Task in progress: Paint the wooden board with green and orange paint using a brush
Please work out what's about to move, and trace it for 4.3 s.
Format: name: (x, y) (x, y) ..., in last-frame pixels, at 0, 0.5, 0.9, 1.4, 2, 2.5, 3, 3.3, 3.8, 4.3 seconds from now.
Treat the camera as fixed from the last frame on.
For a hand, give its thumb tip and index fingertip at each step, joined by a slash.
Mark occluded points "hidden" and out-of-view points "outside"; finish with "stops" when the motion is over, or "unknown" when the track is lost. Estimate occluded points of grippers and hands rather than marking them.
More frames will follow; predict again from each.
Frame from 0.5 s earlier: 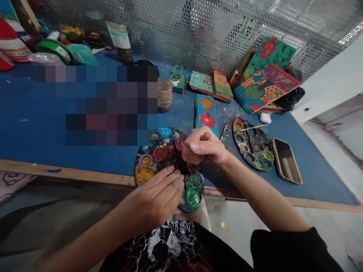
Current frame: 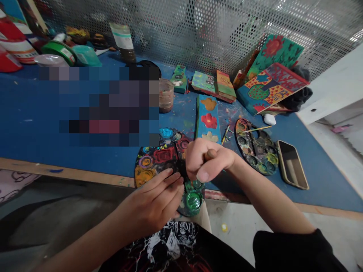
thick wooden-handled painting tool: (209, 155) (219, 145) (212, 144) (221, 158) (221, 164) (243, 158) (246, 170) (247, 172) (248, 174) (249, 170)
left hand: (182, 208)/(185, 191) (182, 208)/(184, 189) (184, 205)/(185, 189) (182, 203)/(185, 189) (181, 202)/(185, 188) (185, 202)/(186, 187) (190, 174)/(197, 174) (194, 169)/(193, 175) (181, 169)/(183, 178) unknown
right hand: (196, 184)/(214, 166) (194, 150)/(215, 165) (205, 130)/(221, 146) (233, 138)/(236, 156) (236, 148)/(236, 165) (275, 138)/(271, 159) (273, 151)/(271, 174) (275, 153)/(272, 175) (275, 152)/(272, 174) (273, 151)/(267, 170)

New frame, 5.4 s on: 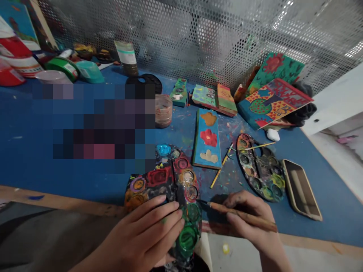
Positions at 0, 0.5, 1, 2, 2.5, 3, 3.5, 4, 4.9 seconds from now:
paint-stained oval palette with bright green and blue wells: (165, 193) (165, 192) (163, 188) (162, 189) (162, 189) (162, 189) (162, 188) (162, 189) (157, 172)
thick wooden-handled painting tool: (237, 214) (235, 224) (228, 224) (222, 220) (214, 236) (206, 242) (201, 239) (240, 219) (263, 221)
left hand: (179, 246)/(186, 225) (177, 251)/(185, 224) (163, 243)/(178, 223) (161, 242)/(176, 225) (159, 240)/(177, 225) (162, 235)/(178, 222) (168, 248)/(177, 223) (166, 257)/(175, 224) (162, 228)/(174, 215)
right hand: (225, 212)/(229, 212) (226, 224)/(224, 225) (224, 231)/(217, 228) (217, 224)/(210, 224) (204, 242)/(198, 234) (199, 243)/(193, 235) (196, 239)/(189, 228) (227, 212)/(229, 207) (252, 215)/(257, 208)

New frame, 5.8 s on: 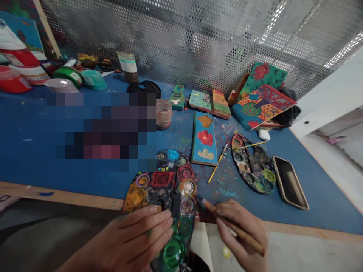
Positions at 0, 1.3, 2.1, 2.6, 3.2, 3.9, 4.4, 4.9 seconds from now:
paint-stained oval palette with bright green and blue wells: (164, 198) (163, 191) (164, 190) stops
thick wooden-handled painting tool: (230, 224) (222, 187) (215, 195) (216, 236) (216, 229) (252, 228) (219, 213) (221, 234)
left hand: (160, 252)/(174, 236) (147, 233)/(166, 225) (144, 226)/(165, 224) (148, 228)/(165, 225) (149, 231)/(168, 222) (150, 230)/(166, 222) (154, 236)/(168, 221) (152, 242)/(167, 221)
right hand: (221, 218)/(217, 215) (211, 187)/(220, 190) (206, 195)/(218, 199) (204, 226)/(206, 232) (209, 217)/(213, 236) (235, 215)/(240, 216) (203, 202)/(225, 230) (213, 219)/(219, 240)

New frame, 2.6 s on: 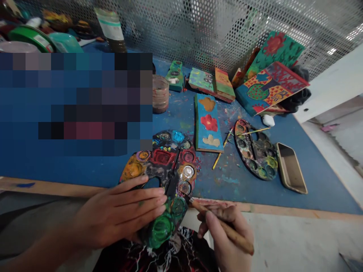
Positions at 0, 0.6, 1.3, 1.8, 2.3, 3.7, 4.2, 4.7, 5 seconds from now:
thick wooden-handled painting tool: (217, 222) (218, 216) (257, 216) (225, 205) (225, 223) (215, 195) (218, 220) (235, 197) (182, 194)
left hand: (146, 219)/(165, 214) (147, 222)/(167, 212) (147, 221)/(165, 211) (152, 229)/(167, 210) (151, 233)/(166, 210) (151, 230)/(167, 208) (151, 236)/(167, 209) (150, 237)/(166, 209) (151, 220)/(167, 209)
right hand: (205, 213)/(207, 218) (211, 205)/(215, 223) (238, 203)/(244, 204) (206, 193)/(233, 222) (216, 207)/(224, 230) (199, 194)/(196, 197) (202, 212)/(193, 213) (217, 189)/(212, 189) (189, 193)/(191, 192)

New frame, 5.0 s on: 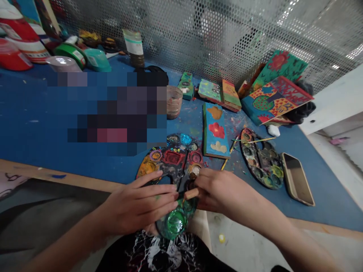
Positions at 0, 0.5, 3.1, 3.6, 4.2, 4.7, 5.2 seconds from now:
paint-stained oval palette with bright green and blue wells: (172, 176) (169, 177) (185, 156) (181, 154) stops
thick wooden-handled painting tool: (192, 194) (187, 185) (264, 201) (243, 201) (238, 196) (238, 204) (239, 198)
right hand: (198, 194)/(200, 193) (200, 188)/(198, 188) (250, 199)/(250, 193) (232, 204)/(227, 196) (234, 201)/(225, 196) (235, 205)/(229, 202) (236, 200)/(232, 196)

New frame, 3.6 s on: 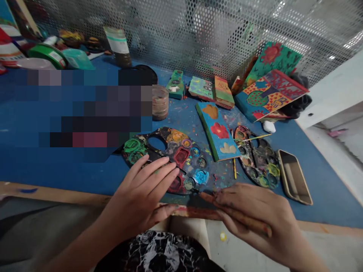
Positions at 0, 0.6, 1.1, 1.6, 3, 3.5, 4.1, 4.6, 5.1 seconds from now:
thick wooden-handled painting tool: (231, 212) (225, 206) (228, 213) (229, 206) (230, 210) (227, 206) (206, 177) (209, 176) (224, 189)
right hand: (220, 215)/(213, 207) (222, 212)/(212, 206) (225, 214)/(218, 211) (226, 209)/(221, 204) (225, 213)/(218, 209) (226, 211)/(218, 206) (185, 180)/(197, 191) (189, 179)/(202, 192) (195, 183)/(206, 197)

